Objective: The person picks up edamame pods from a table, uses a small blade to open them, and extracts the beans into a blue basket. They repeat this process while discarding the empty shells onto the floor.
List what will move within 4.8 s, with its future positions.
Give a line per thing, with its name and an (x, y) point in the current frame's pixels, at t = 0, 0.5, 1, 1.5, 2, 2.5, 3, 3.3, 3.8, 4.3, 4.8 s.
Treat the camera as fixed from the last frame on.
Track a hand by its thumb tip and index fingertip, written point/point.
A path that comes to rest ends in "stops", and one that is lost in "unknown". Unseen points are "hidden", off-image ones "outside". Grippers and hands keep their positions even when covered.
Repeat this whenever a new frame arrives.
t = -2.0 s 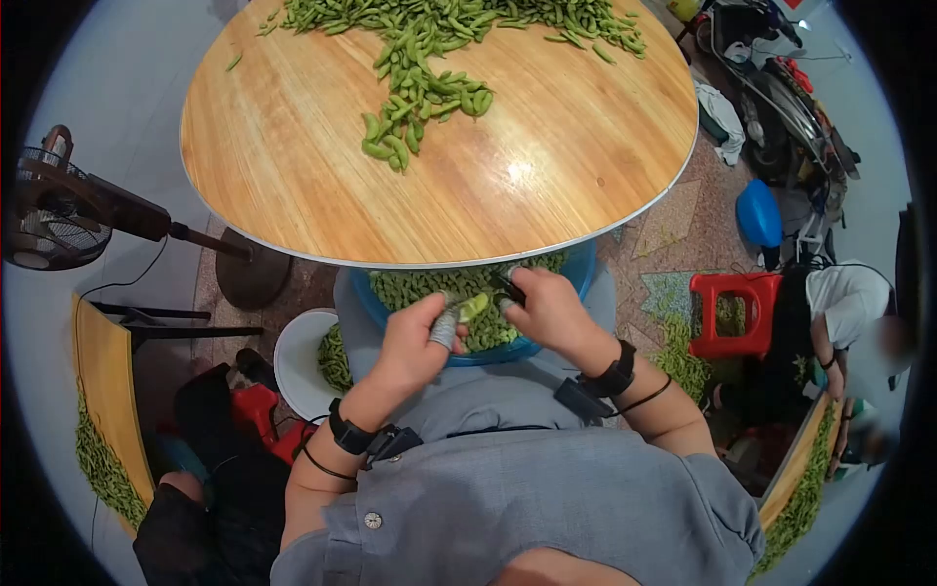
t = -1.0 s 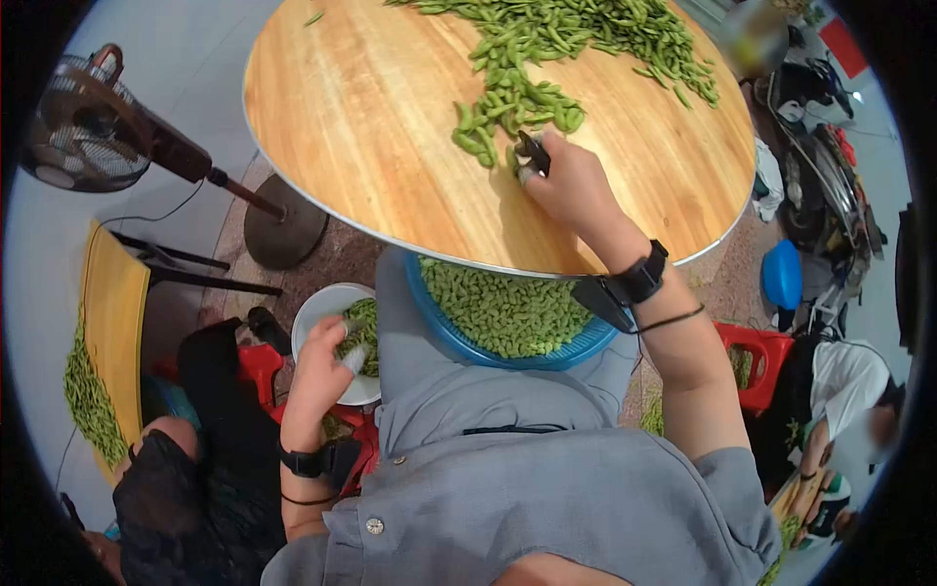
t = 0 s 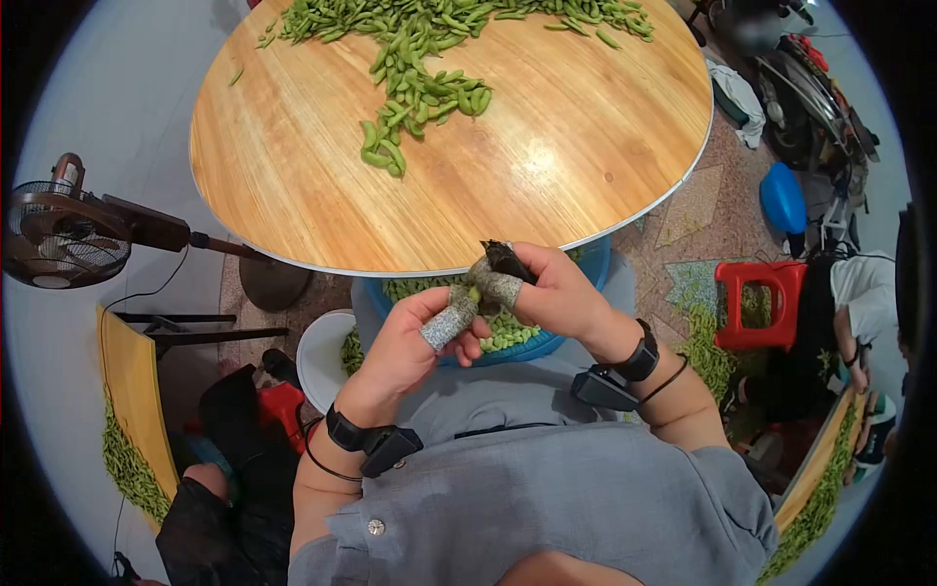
small black blade: (507, 261) (509, 293) (514, 280) (528, 262) (519, 299) (512, 294) (507, 298) (528, 269) (529, 271) (536, 291) (543, 291)
green edamame pod: (473, 294) (472, 282) (475, 287) (497, 302) (484, 277) (479, 276) (477, 291) (504, 307) (510, 310) (497, 310) (509, 312)
left hand: (469, 314)/(485, 306) (471, 304)/(478, 288) (465, 308)/(476, 299) (482, 321)/(494, 311) (478, 310)/(492, 296) (471, 309)/(482, 303) (467, 306)/(481, 317) (479, 307)/(500, 324) (502, 324)/(507, 327) (495, 325)/(499, 332) (484, 309)/(494, 321)
right hand: (494, 286)/(477, 278) (516, 315)/(489, 291) (511, 302)/(482, 290) (510, 279)/(505, 286) (526, 321)/(496, 306) (519, 317)/(492, 305) (512, 316)/(486, 304) (514, 284)/(512, 296) (510, 288)/(516, 293) (516, 306)/(511, 297) (518, 315)/(507, 308)

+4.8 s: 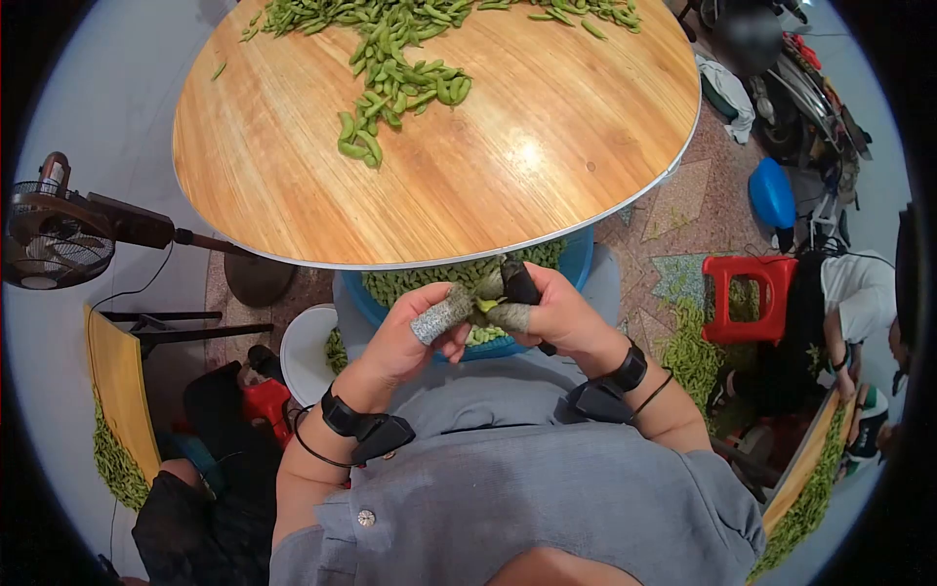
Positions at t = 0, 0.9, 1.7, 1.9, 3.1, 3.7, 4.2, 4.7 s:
small black blade: (520, 283) (498, 263) (451, 151) (474, 190) (453, 246) (464, 253) (457, 254) (466, 296)
green edamame pod: (485, 305) (341, 328) hidden hidden hidden hidden hidden hidden
green edamame pod: hidden hidden (423, 176) (437, 223) (424, 248) (432, 247) (443, 265) (333, 364)
left hand: (458, 302)/(469, 314) (348, 334)/(350, 324) (360, 261)/(372, 251) (403, 231)/(432, 236) (404, 260)/(428, 257) (417, 266)/(429, 256) (436, 299)/(436, 290) (337, 384)/(331, 373)
right hand: (494, 307)/(483, 300) (478, 290)/(477, 270) (427, 181)/(424, 159) (447, 225)/(434, 205) (463, 272)/(417, 239) (471, 282)/(434, 255) (467, 278)/(476, 253) (473, 306)/(468, 285)

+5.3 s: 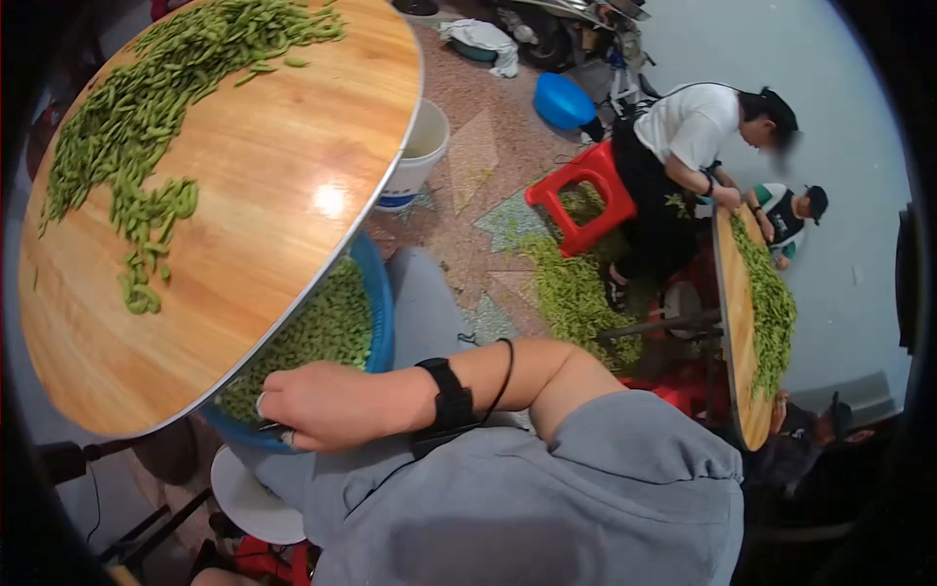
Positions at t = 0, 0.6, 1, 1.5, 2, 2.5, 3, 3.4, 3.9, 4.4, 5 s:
small black blade: (272, 428) (278, 430) (214, 303) (182, 167) (181, 228) (199, 238) (237, 320) (246, 329) (249, 345) (265, 354) (285, 348)
green edamame pod: hidden hidden hidden hidden hidden (171, 276) (203, 327) (220, 335) (229, 349) (242, 359) (278, 370)
bunch of green edamame pods: (174, 201) (174, 201) (174, 201) (174, 200) (175, 260) stops

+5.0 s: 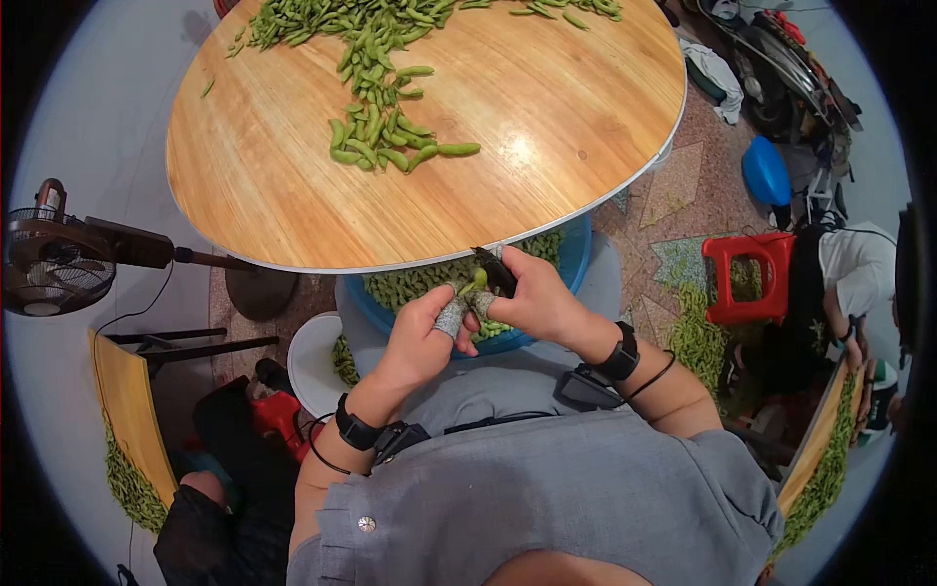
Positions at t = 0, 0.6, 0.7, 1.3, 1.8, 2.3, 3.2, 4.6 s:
small black blade: (495, 270) (491, 273) (495, 269) (524, 286) (504, 285) (498, 287) (497, 292) (492, 258)
green edamame pod: (476, 284) (460, 287) (460, 296) (479, 314) (473, 297) (471, 313) (462, 321) hidden
green edamame pod: (458, 149) (458, 149) (458, 149) (458, 149) (458, 149) (458, 149) (458, 149) (459, 290)
left hand: (456, 326)/(468, 314) (442, 311)/(438, 299) (455, 312)/(452, 303) (461, 306)/(468, 316) (462, 299)/(470, 305) (459, 306)/(475, 319) (448, 333)/(454, 337) (460, 308)/(466, 300)
right hand: (482, 301)/(487, 275) (480, 288)/(473, 274) (482, 291)/(474, 283) (491, 308)/(487, 298) (496, 302)/(497, 285) (484, 308)/(486, 307) (483, 306)/(484, 322) (480, 280)/(475, 266)

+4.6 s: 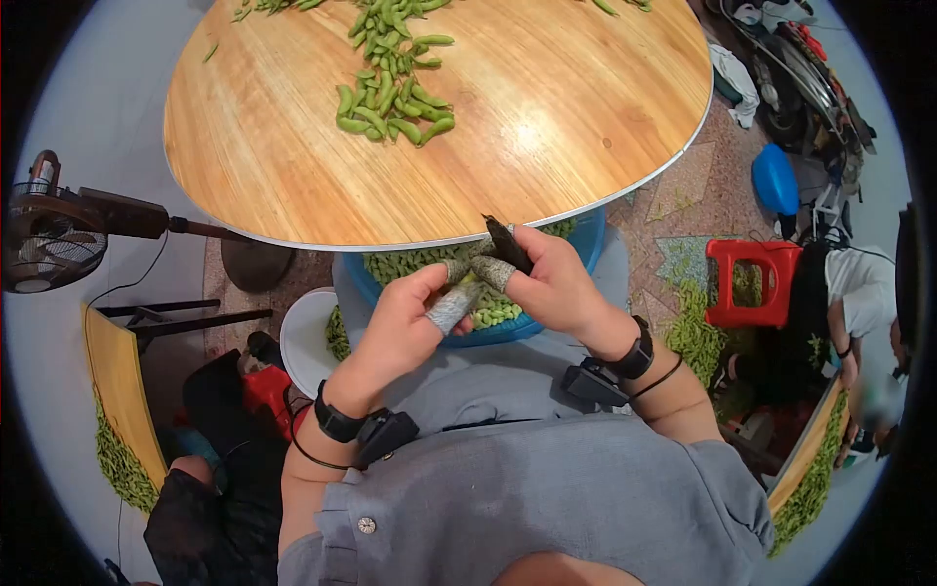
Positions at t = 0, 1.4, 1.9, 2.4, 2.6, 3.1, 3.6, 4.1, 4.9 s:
small black blade: (508, 245) (504, 275) (531, 270) (518, 266) (530, 268) (549, 267) (537, 280) (515, 287) (506, 214)
green edamame pod: (468, 275) (472, 258) (488, 273) (477, 276) (490, 274) (500, 287) (494, 298) (451, 296) hidden
green edamame pod: (436, 129) (436, 129) (436, 129) (436, 129) (436, 129) (436, 129) (436, 129) (436, 129) (484, 221)
left hand: (471, 297)/(477, 288) (467, 290)/(457, 281) (478, 296)/(473, 304) (475, 294)/(468, 277) (487, 291)/(487, 271) (492, 306)/(481, 300) (490, 307)/(495, 315) (441, 314)/(452, 302) (414, 254)/(423, 224)
right hand: (494, 268)/(489, 252) (512, 301)/(479, 279) (522, 292)/(509, 282) (501, 284)/(501, 272) (513, 283)/(505, 267) (525, 284)/(516, 270) (512, 299)/(503, 282) (497, 302)/(495, 290) (505, 223)/(487, 199)

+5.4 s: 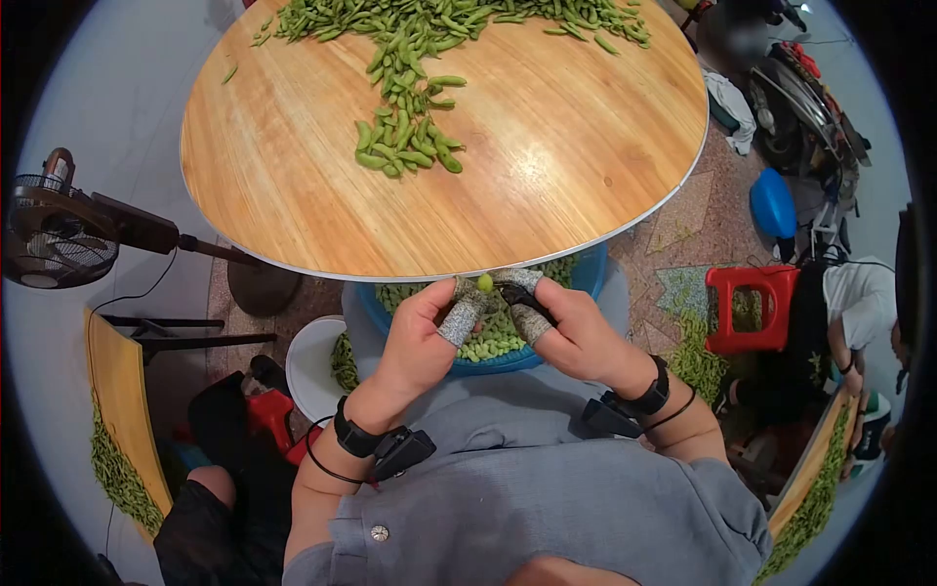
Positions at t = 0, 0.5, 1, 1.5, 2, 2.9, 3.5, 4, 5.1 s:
small black blade: (524, 299) (517, 307) (513, 311) (529, 316) (526, 298) (457, 153) (513, 265) (500, 299) (515, 302)
green edamame pod: (485, 284) (487, 304) (484, 303) (504, 343) (487, 318) hidden hidden hidden hidden
green edamame pod: (449, 161) (449, 161) (449, 161) (449, 161) (449, 161) (448, 151) (479, 287) (467, 284) (481, 292)
left hand: (473, 308)/(488, 294) (474, 322)/(471, 310) (474, 321)/(469, 310) (496, 341)/(500, 337) (471, 343)/(476, 337) (319, 390)/(311, 363) (465, 311)/(470, 301) (461, 315)/(463, 299) (469, 318)/(471, 306)
right hand: (532, 325)/(506, 287) (521, 327)/(493, 294) (519, 338)/(491, 318) (520, 333)/(526, 320) (507, 315)/(501, 299) (453, 170)/(468, 156) (501, 290)/(493, 268) (505, 322)/(480, 290) (516, 326)/(493, 309)

